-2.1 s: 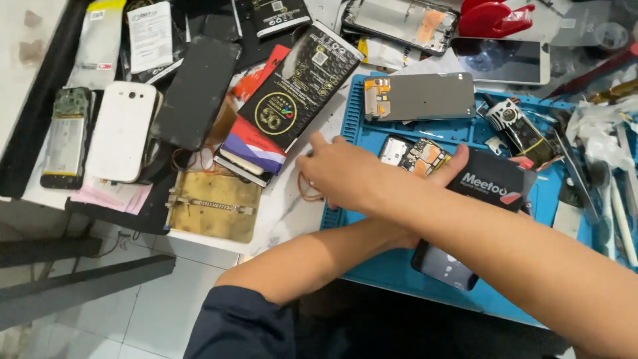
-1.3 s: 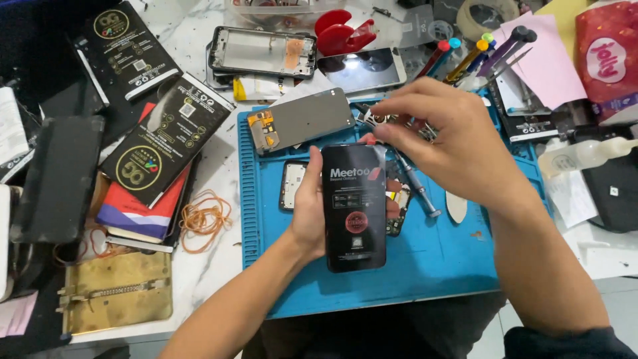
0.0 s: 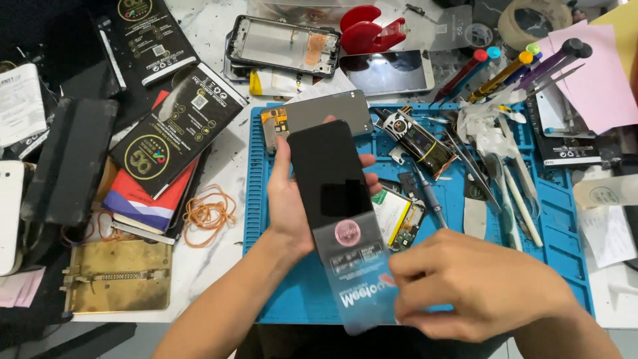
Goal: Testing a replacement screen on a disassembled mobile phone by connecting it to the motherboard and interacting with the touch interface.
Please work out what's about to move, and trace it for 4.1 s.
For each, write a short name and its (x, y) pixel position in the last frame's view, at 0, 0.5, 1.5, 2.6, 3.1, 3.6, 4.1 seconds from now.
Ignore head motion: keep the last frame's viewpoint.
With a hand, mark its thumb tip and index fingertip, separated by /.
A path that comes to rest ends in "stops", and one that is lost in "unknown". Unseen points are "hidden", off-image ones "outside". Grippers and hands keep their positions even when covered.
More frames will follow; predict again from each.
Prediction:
black smartphone: (334, 189) (324, 182) (329, 191) (327, 184) (299, 170) (326, 187) (329, 195)
clear printed Meetoo screen film: (357, 271) (483, 305) (475, 155) stops
opened phone with exposed battery: (389, 213) (389, 213) (389, 213) (389, 213) (377, 200) (384, 200) (384, 200)
left hand: (281, 136)/(342, 121) (262, 133)/(323, 112) (267, 137)/(332, 115) (261, 136)/(329, 105) (215, 132)/(308, 119) (254, 142)/(321, 109) (265, 149)/(337, 144)
right hand: (398, 317)/(403, 317) (553, 274)/(551, 281) (546, 108)/(550, 99) unknown

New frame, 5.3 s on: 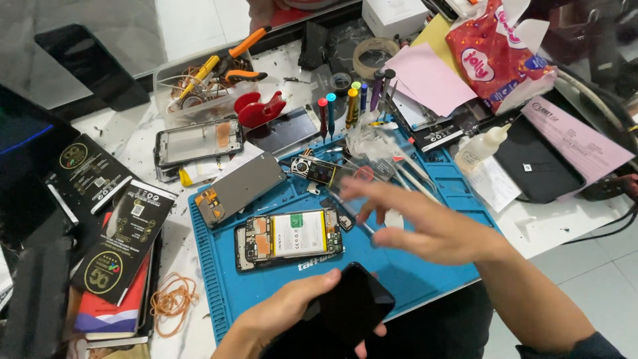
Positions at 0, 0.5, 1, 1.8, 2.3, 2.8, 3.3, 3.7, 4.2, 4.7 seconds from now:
black smartphone: (344, 314) (331, 304) (333, 290) (306, 271) (286, 260) (297, 269) (301, 270) (302, 271) (299, 274) (269, 262)
left hand: (341, 274)/(371, 297) (328, 256)/(365, 282) (333, 254)/(355, 260) (285, 223)/(323, 219) (265, 207)/(300, 205) (274, 214)/(318, 215) (277, 216)/(328, 227) (280, 219)/(327, 224) (280, 221)/(320, 216) (244, 211)/(284, 198)
right hand: (379, 248)/(348, 225) (356, 239)/(337, 231) (339, 236)/(326, 239) (372, 202)/(358, 203) (304, 221)/(313, 240) (320, 225)/(329, 240) (328, 202)/(332, 232) (322, 220)/(333, 233) (325, 204)/(347, 230) (314, 175)/(317, 181)

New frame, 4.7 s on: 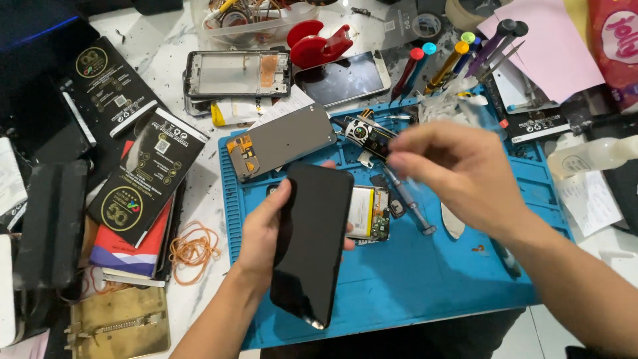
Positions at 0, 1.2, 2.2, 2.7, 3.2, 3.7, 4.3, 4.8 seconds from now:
black smartphone: (312, 245) (340, 313) (396, 326) (403, 321) (406, 321) (406, 320) (406, 320) (407, 327)
red tape dispenser: (318, 45) (425, 222) (435, 264) (434, 263) (442, 267) (441, 267) (441, 267) (421, 262)
left hand: (295, 180)/(339, 171) (368, 268)/(343, 283) (419, 307)/(436, 266) (424, 299)/(443, 259) (427, 292)/(446, 260) (425, 292)/(447, 260) (426, 293)/(447, 261) (424, 297)/(463, 256)
right hand: (392, 155)/(393, 164) (440, 240)/(431, 197) (451, 299)/(438, 273) (454, 288)/(451, 284) (468, 280)/(464, 288) (479, 284)/(474, 288) (478, 287)/(471, 283) (499, 278)/(495, 271)

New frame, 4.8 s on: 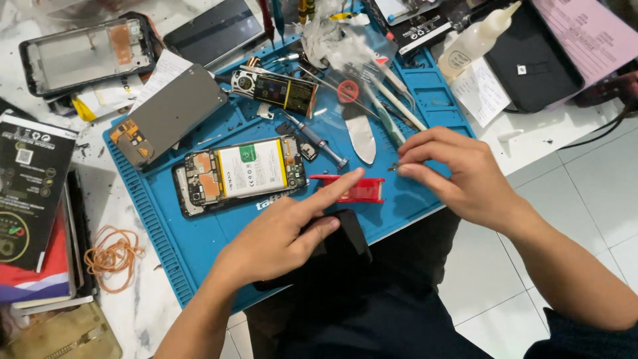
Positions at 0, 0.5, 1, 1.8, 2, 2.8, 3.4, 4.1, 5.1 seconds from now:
black smartphone: (324, 249) (286, 250) (293, 240) (301, 249) (301, 249) (301, 236) (297, 233) (299, 227) (263, 248)
left hand: (335, 218)/(361, 168) (302, 226)/(303, 180) (298, 228)/(282, 226) (305, 229)/(289, 233) (306, 230)/(289, 234) (306, 212)/(287, 217) (304, 209)/(284, 214) (305, 205)/(282, 209) (258, 220)/(256, 210)
right hand: (400, 178)/(397, 174) (346, 214)/(335, 197) (326, 214)/(318, 208) (311, 214)/(302, 207) (309, 214)/(302, 207) (311, 204)/(305, 185) (321, 199)/(310, 176) (301, 189)/(290, 183) (329, 174)/(319, 165)

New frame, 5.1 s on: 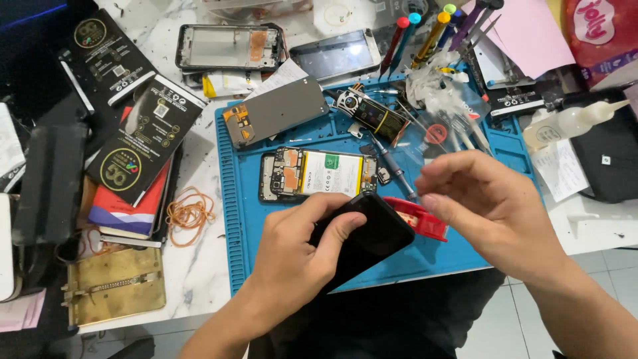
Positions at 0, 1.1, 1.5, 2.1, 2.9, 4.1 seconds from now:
black smartphone: (354, 244) (392, 273) (373, 280) (356, 285) (358, 288) (388, 287)
red tape dispenser: (415, 218) (415, 218) (415, 218) (415, 218) (415, 218) (434, 215)
left hand: (358, 219)/(355, 210) (350, 247)/(336, 246) (388, 262)/(374, 216) (371, 246)/(369, 207) (381, 257)/(365, 212) (414, 303)/(421, 223)
right hand: (428, 198)/(418, 188) (393, 224)/(382, 222) (390, 229)/(381, 222) (400, 234)/(373, 228) (398, 241)/(384, 222) (459, 222)/(444, 208)

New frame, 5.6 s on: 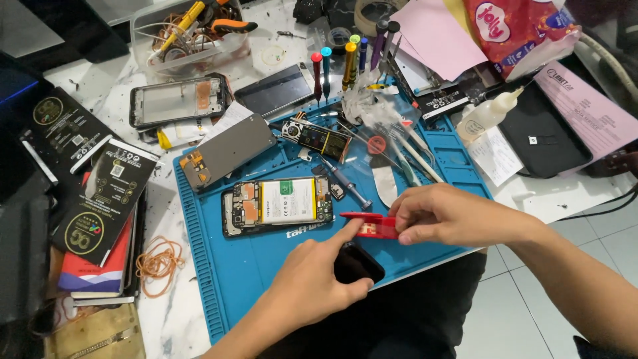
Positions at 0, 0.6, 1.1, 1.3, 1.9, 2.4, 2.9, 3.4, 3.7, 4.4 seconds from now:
black smartphone: (352, 267) (355, 266) (357, 268) (358, 267) (357, 268) (354, 271) (356, 274) (358, 278) (358, 280) (353, 276)
right hand: (399, 235)/(403, 237) (403, 225)/(414, 232) (399, 234)/(396, 228) (400, 228)/(387, 213) (407, 221)/(391, 203) (416, 216)/(396, 200) (418, 211)/(395, 202) (415, 220)/(396, 207) (413, 222)/(398, 207) (413, 207)/(401, 192)

